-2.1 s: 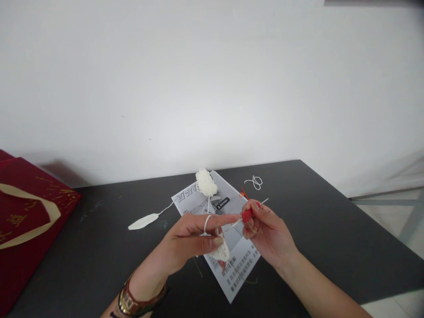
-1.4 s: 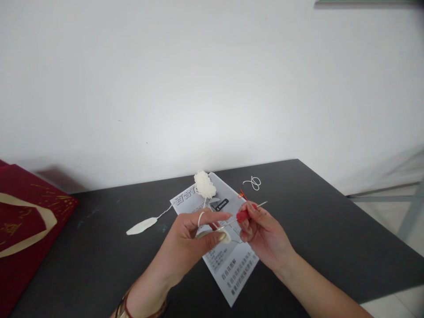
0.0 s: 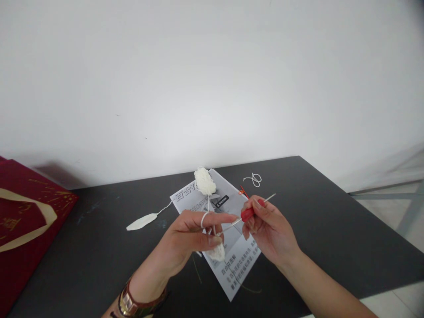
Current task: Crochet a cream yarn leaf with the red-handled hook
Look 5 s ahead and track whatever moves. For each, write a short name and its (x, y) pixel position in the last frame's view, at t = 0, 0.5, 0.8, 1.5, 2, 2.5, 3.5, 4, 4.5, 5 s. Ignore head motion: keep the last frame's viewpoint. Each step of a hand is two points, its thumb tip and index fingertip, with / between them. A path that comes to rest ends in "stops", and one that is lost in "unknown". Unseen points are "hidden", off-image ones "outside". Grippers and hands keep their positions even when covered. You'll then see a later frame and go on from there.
red-handled crochet hook: (248, 214) (247, 215) (246, 217) (239, 215) (242, 212) (243, 224) (232, 215) stops
partly crocheted cream yarn leaf: (216, 250) (214, 255) (214, 259) (221, 243) (226, 233) (237, 249) (224, 232) (226, 236) (225, 235) (225, 228)
left hand: (222, 238)/(232, 218) (223, 244)/(235, 224) (224, 247)/(237, 229) (225, 238)/(234, 210) (223, 239)/(232, 219) (216, 242)/(212, 245) (228, 224)/(223, 191) (231, 230)/(228, 195) (230, 227)/(213, 182) (230, 224)/(213, 181)
right hand: (253, 202)/(248, 209) (251, 203)/(248, 212) (250, 205)/(247, 214) (242, 205)/(238, 209) (244, 203)/(239, 208) (240, 210)/(242, 221) (237, 205)/(232, 209) (240, 204)/(234, 207) (236, 204)/(231, 210) (236, 203)/(232, 210)

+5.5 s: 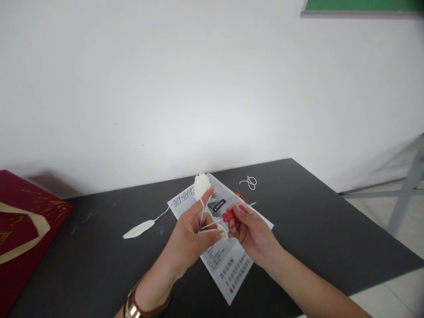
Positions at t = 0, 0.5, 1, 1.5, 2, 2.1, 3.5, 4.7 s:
red-handled crochet hook: (229, 216) (235, 211) (242, 226) (241, 219) (255, 218) (256, 218) (232, 241) (229, 236)
partly crocheted cream yarn leaf: (221, 231) (219, 226) (221, 227) (223, 243) (224, 246) (224, 246) (212, 222) (220, 222)
left hand: (227, 231)/(210, 189) (223, 227)/(209, 188) (223, 229)/(212, 197) (229, 244)/(221, 202) (228, 247)/(224, 206) (228, 247)/(224, 207) (216, 220)/(213, 200) (220, 223)/(203, 186)
right hand: (233, 206)/(228, 210) (240, 203)/(234, 208) (240, 227)/(234, 224) (245, 206)/(241, 215) (256, 209)/(252, 219) (257, 211)/(252, 220) (235, 259)/(226, 253) (234, 249)/(226, 243)

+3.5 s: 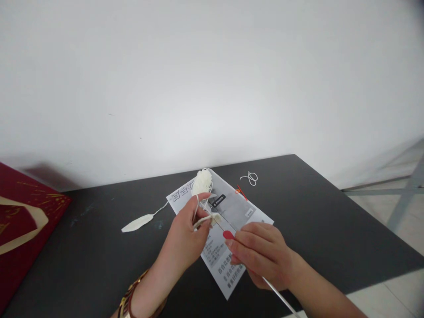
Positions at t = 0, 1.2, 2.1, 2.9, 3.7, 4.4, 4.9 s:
red-handled crochet hook: (231, 238) (229, 233) (239, 235) (260, 217) (235, 209) (225, 229) (247, 222)
partly crocheted cream yarn leaf: (211, 218) (220, 218) (218, 220) (218, 241) (212, 217) (217, 216) (212, 233)
left hand: (215, 216)/(212, 196) (219, 219)/(203, 181) (216, 222)/(208, 226) (217, 241)/(224, 206) (218, 217)/(217, 194) (220, 215)/(209, 188) (214, 232)/(215, 193)
right hand: (234, 257)/(225, 251) (234, 247)/(225, 241) (246, 244)/(234, 238) (265, 209)/(257, 216) (239, 200)/(235, 205) (234, 247)/(220, 235) (250, 224)/(243, 222)

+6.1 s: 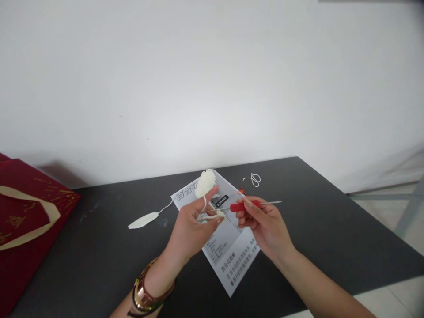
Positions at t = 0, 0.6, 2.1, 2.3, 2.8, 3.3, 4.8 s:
red-handled crochet hook: (240, 207) (233, 221) (247, 213) (239, 211) (239, 210) (247, 207) (238, 210)
partly crocheted cream yarn leaf: (216, 216) (220, 215) (217, 239) (222, 231) (223, 228) (222, 233) (227, 228)
left hand: (224, 216)/(222, 199) (228, 216)/(218, 191) (223, 244)/(230, 216) (227, 234)/(229, 208) (227, 233)/(229, 208) (227, 229)/(228, 221) (233, 222)/(230, 199)
right hand: (245, 200)/(239, 202) (242, 234)/(234, 225) (252, 201)/(247, 209) (244, 200)/(239, 206) (245, 199)/(239, 205) (250, 196)/(246, 203) (243, 200)/(237, 206)

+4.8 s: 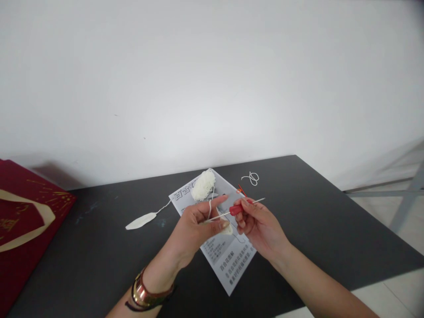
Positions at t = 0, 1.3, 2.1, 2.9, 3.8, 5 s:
red-handled crochet hook: (237, 209) (235, 209) (241, 210) (261, 214) (229, 230) (235, 225)
partly crocheted cream yarn leaf: (225, 228) (223, 224) (224, 225) (223, 235) (214, 213) (213, 210)
left hand: (231, 222)/(229, 198) (227, 225)/(219, 190) (227, 226)/(224, 197) (226, 234)/(228, 211) (218, 210)/(212, 190) (214, 209)/(210, 216)
right hand: (242, 199)/(235, 205) (238, 200)/(233, 203) (248, 205)/(241, 207) (263, 211)/(255, 217) (234, 246)/(225, 237) (244, 233)/(233, 229)

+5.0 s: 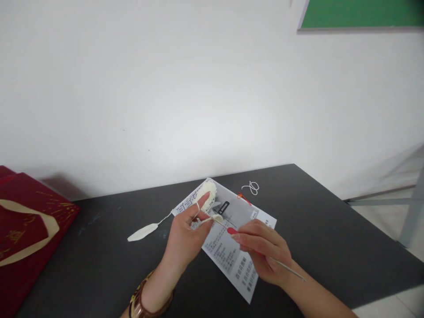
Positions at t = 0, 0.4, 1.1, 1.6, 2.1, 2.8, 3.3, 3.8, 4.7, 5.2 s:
red-handled crochet hook: (236, 234) (239, 236) (256, 225) (238, 215) (237, 217) (228, 232) (246, 227) (251, 227) (237, 216) (241, 222)
partly crocheted cream yarn leaf: (215, 219) (214, 224) (218, 240) (222, 226) (219, 224) (221, 220) (219, 237) (213, 248) (215, 228) (220, 223)
left hand: (215, 219)/(211, 225) (213, 224)/(209, 231) (215, 241)/(212, 244) (220, 226)/(219, 227) (223, 224)/(223, 213) (223, 218)/(212, 196) (220, 235)/(221, 205) (215, 247)/(224, 216) (218, 230)/(219, 227) (224, 221)/(218, 202)
right hand: (245, 242)/(234, 238) (247, 244)/(236, 240) (256, 223)/(249, 227) (242, 207)/(236, 211) (240, 209)/(235, 213) (237, 248)/(227, 235) (248, 227)/(241, 225) (255, 226)/(248, 225) (241, 208)/(236, 211) (240, 220)/(234, 216)

